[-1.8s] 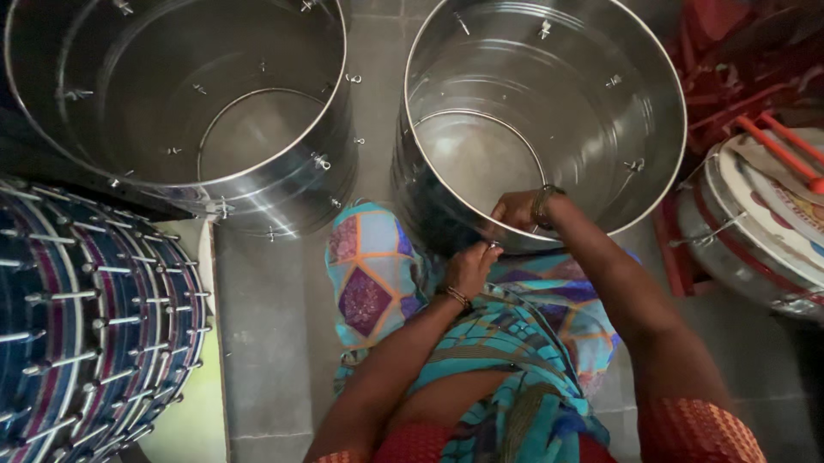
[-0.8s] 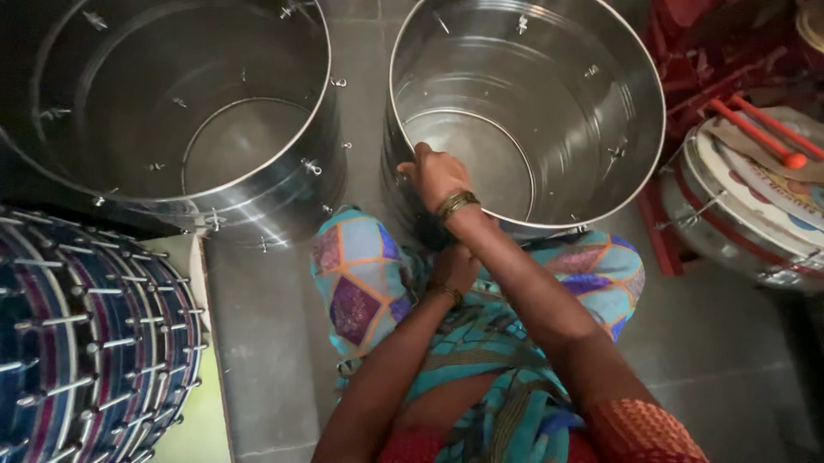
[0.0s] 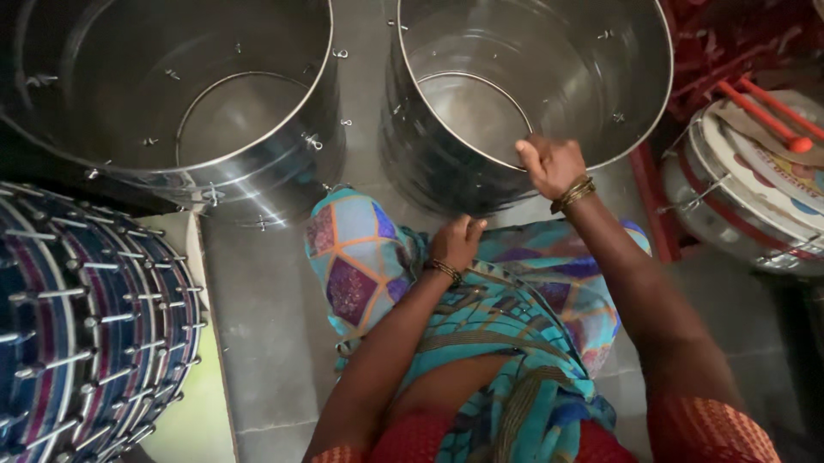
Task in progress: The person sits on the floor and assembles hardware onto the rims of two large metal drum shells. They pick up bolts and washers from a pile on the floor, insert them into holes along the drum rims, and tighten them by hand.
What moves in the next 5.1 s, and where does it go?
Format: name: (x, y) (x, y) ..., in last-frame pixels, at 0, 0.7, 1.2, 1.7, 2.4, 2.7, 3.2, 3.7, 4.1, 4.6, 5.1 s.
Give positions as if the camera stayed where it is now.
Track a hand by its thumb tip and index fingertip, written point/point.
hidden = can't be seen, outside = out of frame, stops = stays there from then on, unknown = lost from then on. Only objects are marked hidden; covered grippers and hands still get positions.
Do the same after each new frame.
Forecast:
large steel drum shell: (521, 75) (536, 73) (509, 70) (511, 60) (531, 79) (537, 67) (550, 66) (550, 65) (551, 65) (545, 66) (543, 66)
left hand: (485, 222)/(471, 227) (484, 222)/(473, 226) (488, 228)/(481, 224) (485, 207)/(488, 198) (520, 184)/(499, 185) (516, 185)/(495, 182) (524, 192)/(503, 187) (525, 189)/(505, 185) (525, 195)/(510, 187) stops
right hand: (518, 145)/(526, 157) (443, 135)/(468, 141) (482, 187)/(507, 187) (648, 209)/(633, 215) (513, 308)/(510, 306) (520, 280)/(520, 284) (519, 269)/(519, 275) (536, 280)/(539, 276) (541, 271)/(542, 278) (551, 269)/(542, 271) (532, 250)/(538, 254)

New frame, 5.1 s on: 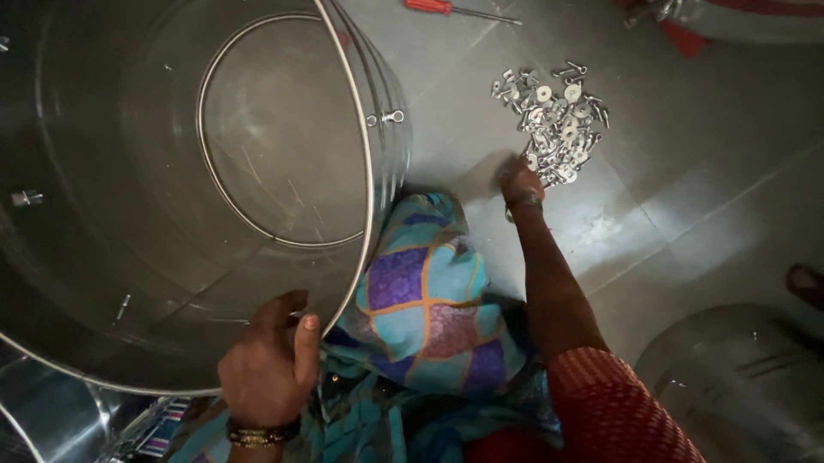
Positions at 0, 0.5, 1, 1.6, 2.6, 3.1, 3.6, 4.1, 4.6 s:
large steel drum shell: (183, 167) (119, 210) (127, 293) stops
steel eye bolt: hidden hidden (449, 310) (363, 333) (335, 328) (334, 279) (330, 224) (326, 219) (328, 211)
round metal washer: hidden hidden hidden (345, 318) (338, 321) (324, 321) (308, 322) (289, 323) hidden
small square nut: hidden hidden (439, 296) hidden hidden hidden (376, 302) hidden hidden
left hand: (308, 315)/(299, 294) (310, 296)/(292, 283) (349, 382)/(325, 368) (353, 358)/(343, 347) (334, 337)/(334, 318) (335, 290)/(338, 277) (331, 239)/(337, 231) (324, 222)/(335, 222) (327, 219)/(349, 221)
right hand: (503, 170)/(516, 166) (489, 203)/(486, 206) (456, 279)/(445, 285) (364, 298)/(361, 298) (362, 303)/(354, 288) (371, 309)/(360, 294) (373, 307)/(363, 299) (324, 300)/(314, 288) (290, 191)/(297, 184)

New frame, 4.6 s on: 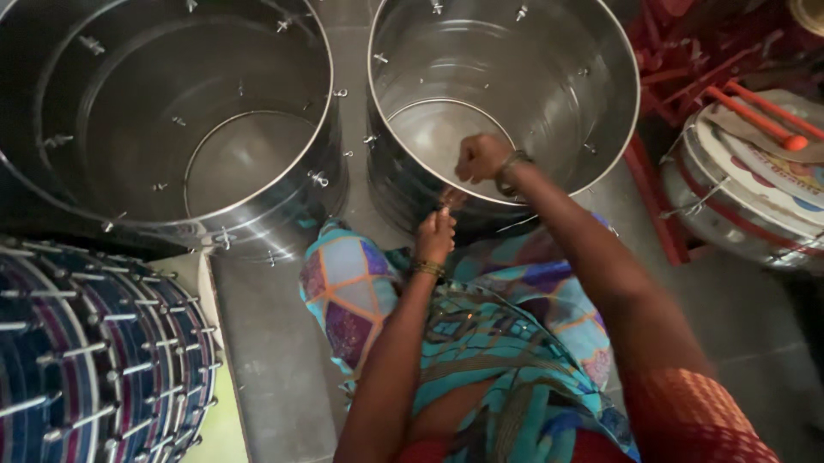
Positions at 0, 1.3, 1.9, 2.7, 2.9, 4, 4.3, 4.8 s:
right hand: (458, 171)/(465, 170) (445, 202)/(443, 204) (444, 210)/(451, 205) (425, 184)/(444, 204) (422, 173)/(437, 200) (422, 164)/(430, 182) (424, 160)/(433, 182) (443, 210)/(437, 207)

